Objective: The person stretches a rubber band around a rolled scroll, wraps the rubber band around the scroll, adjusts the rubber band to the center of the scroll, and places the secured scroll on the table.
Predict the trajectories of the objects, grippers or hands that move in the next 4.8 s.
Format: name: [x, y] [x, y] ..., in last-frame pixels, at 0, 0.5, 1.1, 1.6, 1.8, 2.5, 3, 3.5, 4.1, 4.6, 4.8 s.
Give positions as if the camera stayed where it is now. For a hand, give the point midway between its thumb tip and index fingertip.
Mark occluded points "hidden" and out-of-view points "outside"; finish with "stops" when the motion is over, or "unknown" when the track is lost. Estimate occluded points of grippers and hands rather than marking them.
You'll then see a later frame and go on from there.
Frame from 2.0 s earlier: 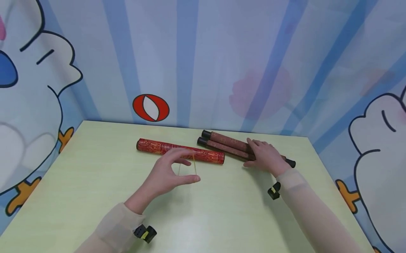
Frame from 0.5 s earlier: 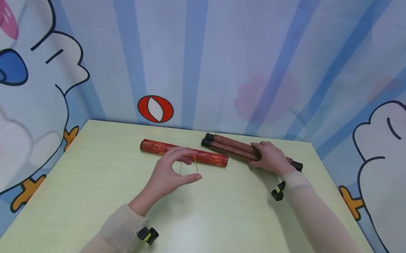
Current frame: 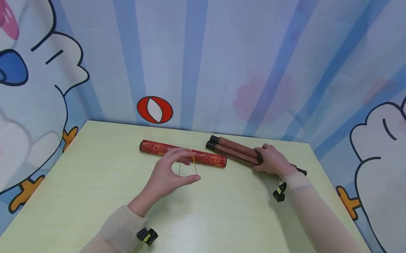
brown rolled scroll with black ends: [255, 157] [258, 156] [255, 153] [248, 160] [244, 163] [238, 167] [238, 167] [237, 168] [237, 166] [235, 163] [232, 161]
yellow rubber band: [188, 165] [188, 166] [187, 161] [185, 158] [186, 159] [192, 161] [192, 163] [193, 165] [196, 172] [198, 164] [206, 164]
left hand: [197, 162] [196, 162] [195, 157] [194, 154] [195, 154] [196, 158] [197, 160] [195, 162] [199, 167] [205, 169] [207, 169]
right hand: [249, 156] [252, 154] [252, 152] [247, 159] [245, 161] [240, 163] [240, 163] [239, 165] [240, 165] [236, 162] [233, 161]

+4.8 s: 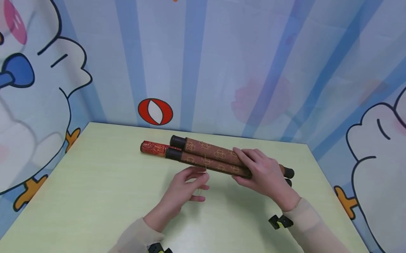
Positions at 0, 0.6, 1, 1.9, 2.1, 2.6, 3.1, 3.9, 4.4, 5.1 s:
yellow rubber band: [205, 163] [202, 157] [203, 150] [191, 153] [188, 152] [184, 150] [183, 149] [184, 157] [183, 162] [188, 165]
left hand: [206, 168] [191, 165] [188, 159] [179, 154] [179, 149] [177, 145] [181, 147] [183, 153] [184, 161] [190, 163]

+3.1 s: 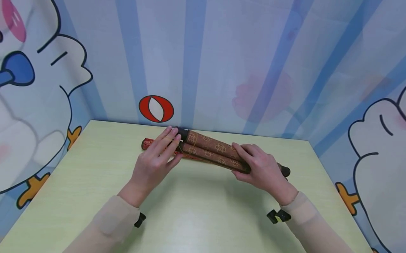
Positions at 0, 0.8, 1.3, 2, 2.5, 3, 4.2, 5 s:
brown rolled scroll with black ends: [228, 156] [231, 158] [231, 162] stops
yellow rubber band: [184, 146] [185, 154] [185, 160] [190, 163] [188, 163] [188, 164] [187, 158] hidden
left hand: [182, 144] [184, 151] [185, 159] [191, 161] [189, 161] [187, 161] [186, 156] [188, 158]

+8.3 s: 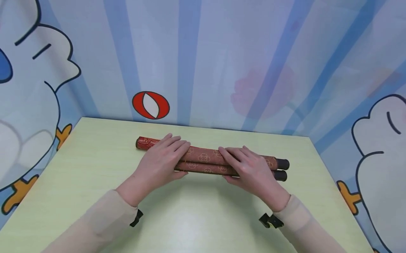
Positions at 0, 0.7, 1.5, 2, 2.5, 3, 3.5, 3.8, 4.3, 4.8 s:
brown rolled scroll with black ends: [221, 162] [222, 158] [219, 153] [218, 150] [215, 149] [214, 149] [214, 148] [210, 145] [206, 144] [205, 145]
left hand: [188, 157] [189, 153] [189, 147] [194, 145] [189, 143] [192, 144] [189, 143] [184, 142] stops
right hand: [219, 160] [220, 157] [218, 152] [217, 150] [214, 149] [213, 150] [213, 149] [220, 148] [227, 146] [225, 145]

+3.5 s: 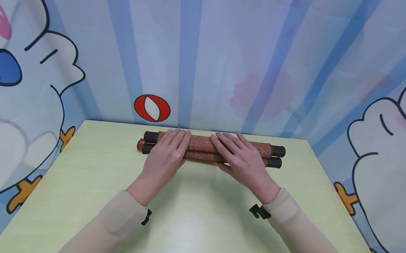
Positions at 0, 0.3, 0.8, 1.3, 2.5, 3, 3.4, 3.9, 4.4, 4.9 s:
brown rolled scroll with black ends: [213, 149] [209, 146] [206, 145] [205, 145] [203, 146] [203, 146] [201, 144] [199, 147] stops
right hand: [213, 150] [219, 148] [226, 147] [224, 145] [222, 147] [223, 148] [221, 147] [219, 148] stops

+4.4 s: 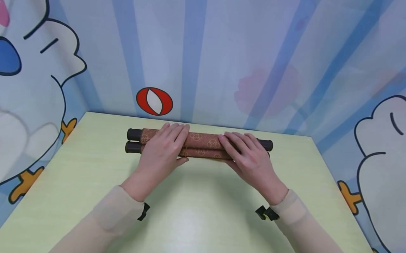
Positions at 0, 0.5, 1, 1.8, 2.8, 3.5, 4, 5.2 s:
brown rolled scroll with black ends: [199, 145] [198, 144] [199, 142] [197, 144] [196, 144] [194, 142] [196, 144] [179, 164]
yellow rubber band: [187, 150] hidden hidden hidden hidden hidden [200, 146] [183, 165]
left hand: [189, 143] [192, 142] [191, 141] [196, 143] [201, 144] [203, 142] [194, 143] [176, 163]
right hand: [220, 147] [219, 147] [220, 146] [219, 147] [219, 147] [218, 145] [217, 146] [198, 164]

